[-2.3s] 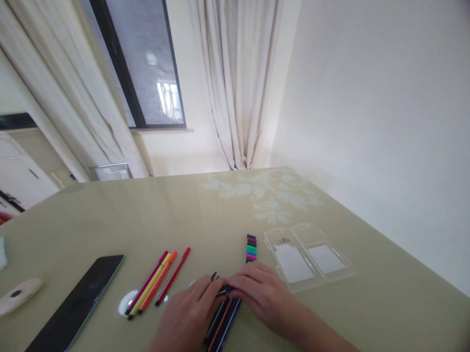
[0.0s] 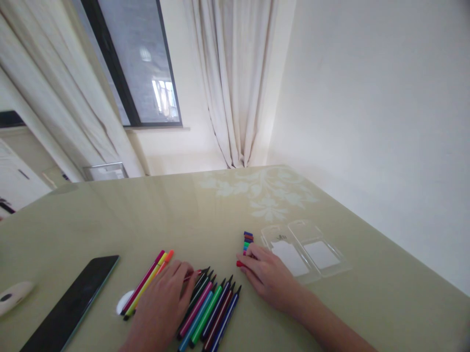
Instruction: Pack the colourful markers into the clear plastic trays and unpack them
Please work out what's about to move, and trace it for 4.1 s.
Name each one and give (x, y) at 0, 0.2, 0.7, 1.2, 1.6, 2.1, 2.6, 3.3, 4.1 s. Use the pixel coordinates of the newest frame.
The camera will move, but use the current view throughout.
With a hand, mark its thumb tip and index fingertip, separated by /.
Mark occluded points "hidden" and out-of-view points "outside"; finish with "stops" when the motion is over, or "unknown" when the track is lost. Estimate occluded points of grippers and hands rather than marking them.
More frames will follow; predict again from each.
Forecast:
red marker: (192, 275) (187, 279) (184, 290) stops
orange marker: (168, 258) (168, 258) (172, 264) (221, 290) (220, 283) (184, 272) (179, 290) stops
yellow marker: (147, 284) (147, 284) (147, 284) (147, 284) (147, 284) (147, 284) (163, 264) (216, 288) (177, 280)
magenta marker: (142, 283) (142, 283) (142, 283) (142, 283) (142, 283) (142, 283) (142, 283) (142, 283) (157, 260)
orange marker cap: (170, 254) (170, 254) (176, 262) (224, 291) (225, 280) (241, 239) (236, 246) (236, 249) (236, 249)
yellow marker cap: (164, 257) (164, 257) (164, 257) (164, 257) (164, 257) (164, 257) (169, 259) (201, 251) (237, 242)
left hand: (196, 273)/(193, 282) (196, 271)/(192, 281) (173, 264)/(168, 266) (218, 293)/(221, 295) (217, 282)/(217, 294) (189, 263)/(190, 270) (166, 261)/(162, 264) (214, 287)/(213, 296) (161, 261)/(161, 262)
right hand: (244, 267)/(239, 267) (247, 267)/(242, 269) (241, 256)/(242, 259) (223, 297)/(220, 286) (230, 280)/(223, 278) (247, 241)/(241, 238) (241, 248)/(236, 245) (218, 292)/(217, 286) (242, 244)/(239, 245)

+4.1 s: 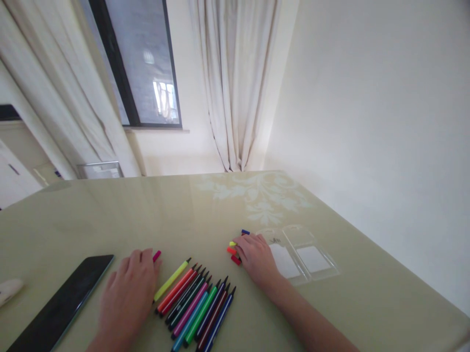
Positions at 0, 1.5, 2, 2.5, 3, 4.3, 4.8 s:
red marker: (177, 293) hidden hidden hidden hidden (192, 251) (195, 247)
yellow marker: (171, 281) hidden (172, 286) hidden hidden (188, 245) (192, 242)
magenta marker: (155, 258) (191, 261) (181, 277) (182, 275) (188, 262) (191, 240) (193, 237)
pink marker: (190, 309) hidden hidden hidden hidden (194, 263) (201, 255)
bright green marker: (201, 315) (201, 315) (215, 297) (214, 300) (212, 293) (201, 270) (205, 262)
magenta marker cap: (157, 255) (233, 238) stops
clear plastic marker case: (297, 255) (297, 255) (297, 255) (297, 255) (297, 255) (293, 256) (286, 253)
left hand: (156, 261)/(156, 262) (204, 283)/(190, 259) (223, 309)/(197, 271) (224, 297)/(195, 262) (222, 291)/(193, 258) (186, 252)/(179, 238) (191, 239)/(183, 228)
right hand: (237, 246)/(234, 247) (238, 240)/(236, 242) (258, 232)/(247, 224) (243, 244)/(233, 242) (258, 231)/(244, 227) (283, 234)/(285, 230) (277, 231)/(279, 232)

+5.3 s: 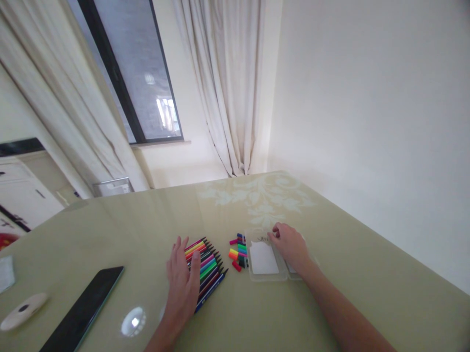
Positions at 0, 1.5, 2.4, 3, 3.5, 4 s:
red marker: (195, 253) (194, 255) (194, 255) (194, 255) (206, 255) (218, 264)
pink marker: (205, 261) (196, 258) stops
red marker cap: (236, 266) (236, 266) (239, 270) (238, 273) (241, 252) (240, 256)
left hand: (195, 254)/(188, 240) (174, 258)/(185, 248) (182, 261)/(186, 260) (180, 261)/(183, 261) (192, 258)/(195, 255) (207, 269)/(208, 266)
right hand: (272, 233)/(274, 235) (238, 268)/(236, 269) (240, 276)/(237, 273) (240, 276)/(237, 274) (242, 253)/(239, 252) (241, 257)/(237, 256)

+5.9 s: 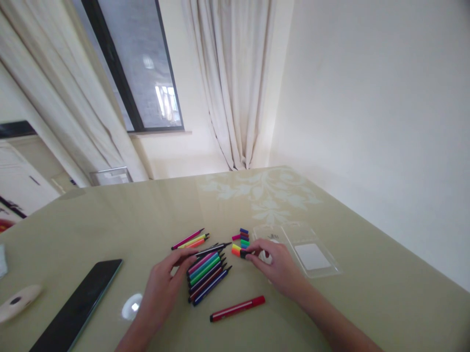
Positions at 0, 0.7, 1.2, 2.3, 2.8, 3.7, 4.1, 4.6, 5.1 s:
black marker: (208, 251) (222, 263) (229, 274) (230, 303) stops
dark green marker: (202, 255) (202, 255) (202, 255) (202, 255) (202, 255) (197, 257) (208, 260) (215, 263) (219, 268)
black marker cap: (245, 253) (244, 256) (248, 266) (252, 294) stops
left hand: (194, 255)/(197, 252) (209, 267)/(213, 265) (203, 261)/(208, 261) (203, 268)/(203, 273) (192, 261)/(195, 262) (186, 263)/(190, 264) (204, 262)/(207, 257) (206, 265)/(210, 261) (213, 271)/(216, 268)
right hand: (248, 256)/(246, 253) (247, 256)/(244, 254) (252, 266)/(251, 266) (250, 262)/(248, 261) (250, 264)/(247, 261) (246, 259)/(244, 257) (247, 252)/(244, 249) (245, 254)/(242, 251) (244, 258)/(240, 257)

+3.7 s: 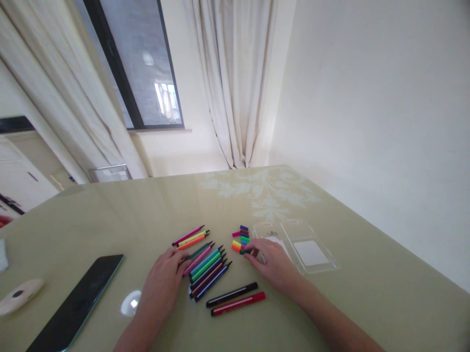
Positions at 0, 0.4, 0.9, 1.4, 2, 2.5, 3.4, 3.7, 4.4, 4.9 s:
dark green marker: (198, 252) (210, 255) (217, 257) (221, 262) (231, 281) (230, 292) stops
pink marker: (198, 260) (198, 260) (198, 260) (198, 260) (198, 260) (202, 255) (220, 261) (224, 264) (229, 284) (225, 286)
dark green marker cap: (245, 251) (244, 245) (243, 248) (242, 254) (248, 269) (251, 284) stops
pink marker cap: (245, 247) (245, 247) (245, 247) (245, 247) (245, 247) (246, 248) (237, 256) (239, 259) (248, 277) (246, 278)
left hand: (186, 258)/(191, 260) (205, 258)/(208, 253) (207, 260)/(211, 256) (214, 266)/(217, 264) (199, 255)/(202, 253) (195, 258)/(196, 262) (212, 262)/(216, 262) (216, 267)/(220, 267) (206, 270)/(208, 270) (184, 250)/(190, 245)
right hand: (246, 255)/(244, 253) (247, 248)/(244, 245) (246, 250)/(242, 247) (244, 253)/(241, 252) (251, 266)/(249, 267) (246, 248)/(247, 250) (240, 254)/(237, 252) (241, 258)/(238, 257) (252, 276)/(249, 276) (240, 257)/(237, 253)

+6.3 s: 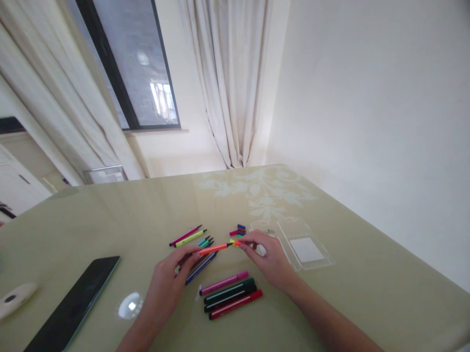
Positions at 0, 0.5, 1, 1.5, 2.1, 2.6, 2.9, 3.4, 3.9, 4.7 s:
orange marker: (210, 250) (219, 255) (219, 268) (222, 278) stops
yellow marker: (190, 239) (190, 239) (190, 239) (189, 240) (206, 248) (218, 254) (221, 257) (222, 273) stops
bright green marker: (206, 244) (206, 244) (206, 244) (206, 244) (206, 244) (206, 244) (206, 244) (206, 244) (192, 251) (208, 251)
orange marker cap: (238, 242) (238, 249) (238, 258) (241, 269) stops
yellow marker cap: (233, 242) (233, 242) (233, 242) (232, 243) (237, 245) (237, 249) (239, 251) (242, 266) stops
left hand: (198, 253)/(202, 249) (205, 258)/(208, 254) (191, 248)/(195, 246) (180, 248)/(181, 246) (196, 252)/(199, 248) (206, 259)/(210, 255) (208, 261)/(213, 260) (181, 248)/(184, 247) (184, 254)/(185, 256) (200, 256)/(203, 253)
right hand: (241, 244)/(237, 242) (240, 250)/(237, 248) (242, 257)/(239, 255) (239, 252)/(232, 247) (237, 248)/(236, 246) (236, 250)/(234, 250) (238, 250)/(236, 251) (243, 251)/(239, 254) (248, 238)/(246, 240) (240, 244)/(236, 242)

